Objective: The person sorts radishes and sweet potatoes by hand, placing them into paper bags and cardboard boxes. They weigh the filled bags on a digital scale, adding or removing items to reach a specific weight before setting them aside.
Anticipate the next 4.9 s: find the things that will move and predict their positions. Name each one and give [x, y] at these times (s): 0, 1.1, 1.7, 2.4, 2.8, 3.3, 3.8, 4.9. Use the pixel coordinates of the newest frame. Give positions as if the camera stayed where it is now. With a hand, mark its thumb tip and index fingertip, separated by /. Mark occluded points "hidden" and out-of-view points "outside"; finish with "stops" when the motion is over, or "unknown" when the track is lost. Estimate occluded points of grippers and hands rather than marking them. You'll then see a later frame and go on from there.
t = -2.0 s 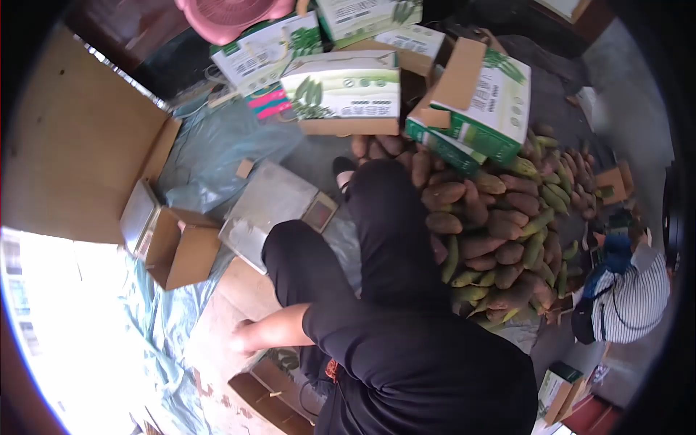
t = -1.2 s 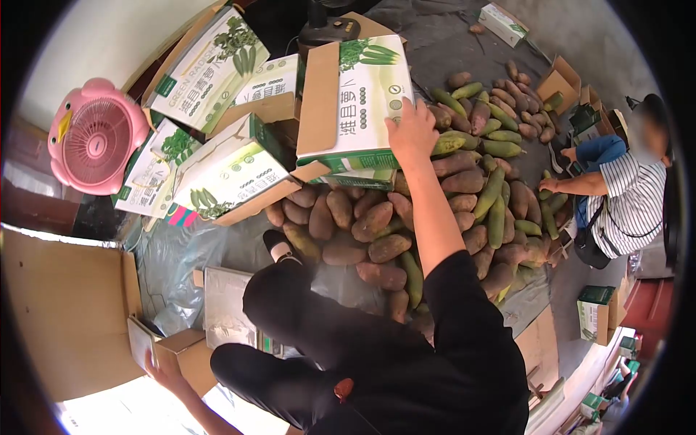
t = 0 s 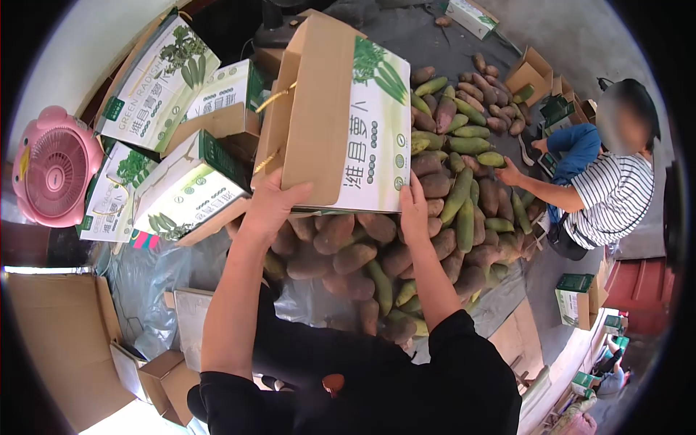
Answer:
green and white carton with yellow handles: [335, 125] [141, 303] [182, 358] [192, 355] [187, 354] [190, 354] [186, 351] [186, 349]
plump brown sweet potato: [433, 226] [433, 226] [433, 226] [433, 226] [426, 223] [415, 226] [201, 247] hidden
left hand: [310, 184]/[310, 168] [169, 403]/[164, 399] [201, 419]/[198, 417] [207, 391]/[197, 383] [205, 389]/[199, 383] [205, 390]/[201, 386] [204, 389]/[200, 385] [204, 385]/[200, 382]
right hand: [408, 186]/[410, 171] [332, 301]/[329, 297] [343, 301]/[341, 300] [350, 300]/[349, 299] [398, 246]/[397, 237] [406, 245]/[401, 231] [191, 312]/[158, 289] [153, 342]/[137, 327]

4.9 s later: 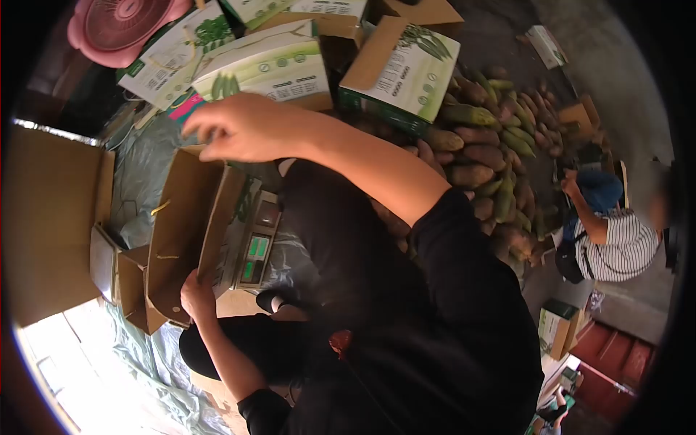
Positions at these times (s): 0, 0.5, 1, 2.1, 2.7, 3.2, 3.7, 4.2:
long reddish sweet potato: [428, 157] [428, 157] [427, 161] [210, 156] hidden hidden hidden hidden
right hand: [212, 159]/[196, 136] [408, 187]/[411, 177] [424, 180]/[443, 162] [245, 167]/[221, 128] [200, 189]/[193, 179] [384, 202]/[383, 199] [467, 202]/[473, 194] [493, 207]/[508, 213]

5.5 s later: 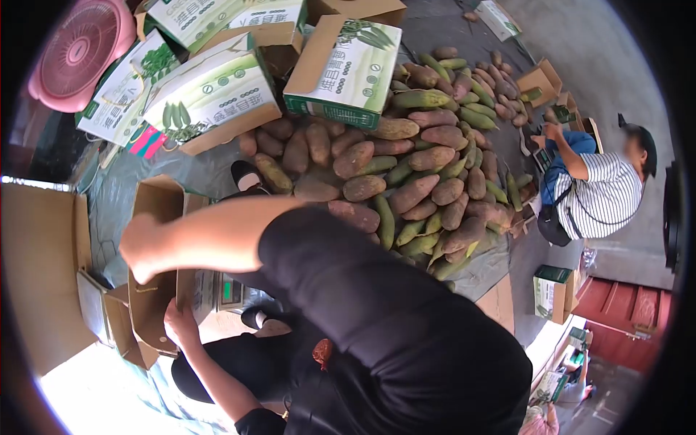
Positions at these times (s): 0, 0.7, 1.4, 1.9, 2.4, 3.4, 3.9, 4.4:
green and white carton with yellow handles: [169, 272] [170, 262] [166, 261] [168, 258] [166, 260] [162, 261] [165, 259] [168, 259]
pinkish oval sweet potato: [444, 136] [444, 136] [444, 136] [441, 131] [436, 137] [455, 149] [452, 158] [460, 160]
right hand: [147, 274]/[147, 258] [280, 135]/[282, 127] [445, 153]/[447, 154] [445, 145]/[455, 123] [435, 149]/[450, 135] [452, 153]/[473, 155] [448, 170]/[469, 164] [454, 166]/[470, 170]

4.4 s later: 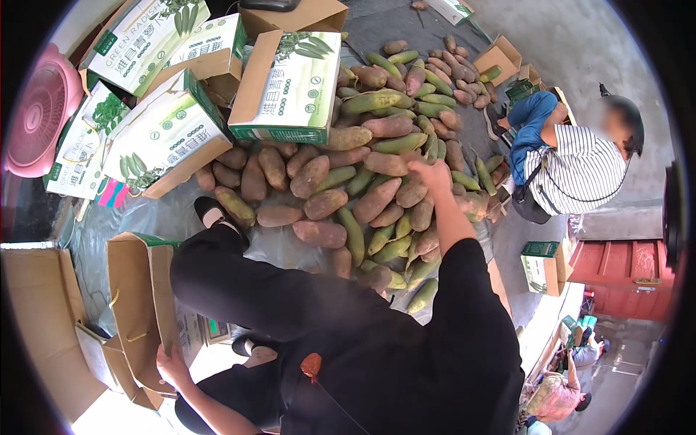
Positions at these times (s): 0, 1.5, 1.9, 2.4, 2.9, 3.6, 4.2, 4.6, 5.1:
green and white carton with yellow handles: [149, 308] [146, 312] [146, 289] [152, 310] [153, 308] [148, 310] [149, 316] [145, 318] [145, 326]
stout tan sweet potato: [411, 192] [411, 192] [411, 192] [411, 192] [411, 192] [384, 184] [355, 175] [153, 205] [137, 290]
right hand: [411, 169]/[430, 168] [144, 331]/[142, 327] [126, 368]/[121, 353] [334, 199]/[337, 193] [379, 224]/[378, 215] [400, 198]/[395, 188] [355, 173]/[361, 155] [138, 215]/[139, 183] [116, 310]/[115, 283]

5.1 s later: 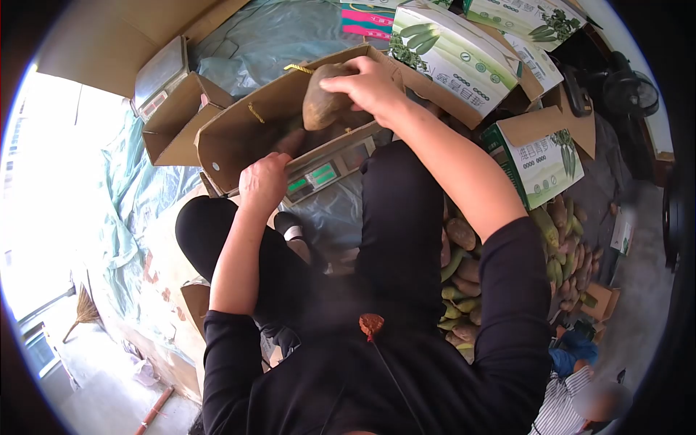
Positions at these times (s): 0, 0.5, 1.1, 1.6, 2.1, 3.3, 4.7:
green and white carton with yellow handles: [291, 122] [308, 121] [313, 121] [312, 120] [310, 116] [304, 123] [316, 125]
stout tan sweet potato: [326, 96] [341, 98] stops
slender brown sweet potato: [522, 312] [522, 312] [522, 312] [512, 310] [517, 309] [311, 120] [311, 120]
right hand: [324, 84]/[342, 70] [395, 79]/[398, 72] [478, 285]/[480, 283] [480, 315]/[488, 308] [501, 301]/[508, 304] [424, 103]/[418, 87] [442, 285]/[445, 279]

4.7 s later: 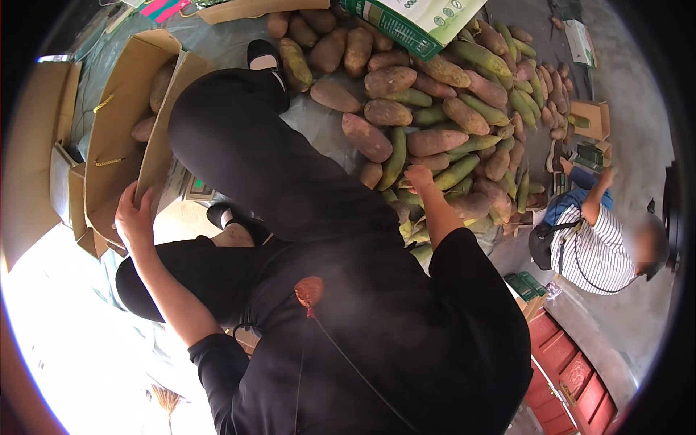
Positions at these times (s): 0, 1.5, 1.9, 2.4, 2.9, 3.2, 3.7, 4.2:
green and white carton with yellow handles: [141, 136] [128, 152] [125, 164] [132, 153] [135, 143] [139, 138] [131, 147] [136, 136]
curved green radish: [395, 158] [310, 8] [114, 142] [136, 156] stops
left hand: [146, 192]/[138, 182] [143, 208]/[134, 198] [141, 210]/[133, 200] [141, 206]/[133, 196] [138, 203]/[131, 192] [139, 200]/[132, 191] [132, 202]/[124, 194] [133, 201]/[127, 190]
right hand: [403, 175]/[403, 167] [319, 35]/[314, 1] [113, 151]/[102, 131] [107, 94]/[105, 71] [374, 140]/[377, 131] [399, 153]/[403, 143] [387, 156]/[388, 150] [387, 156]/[388, 151]

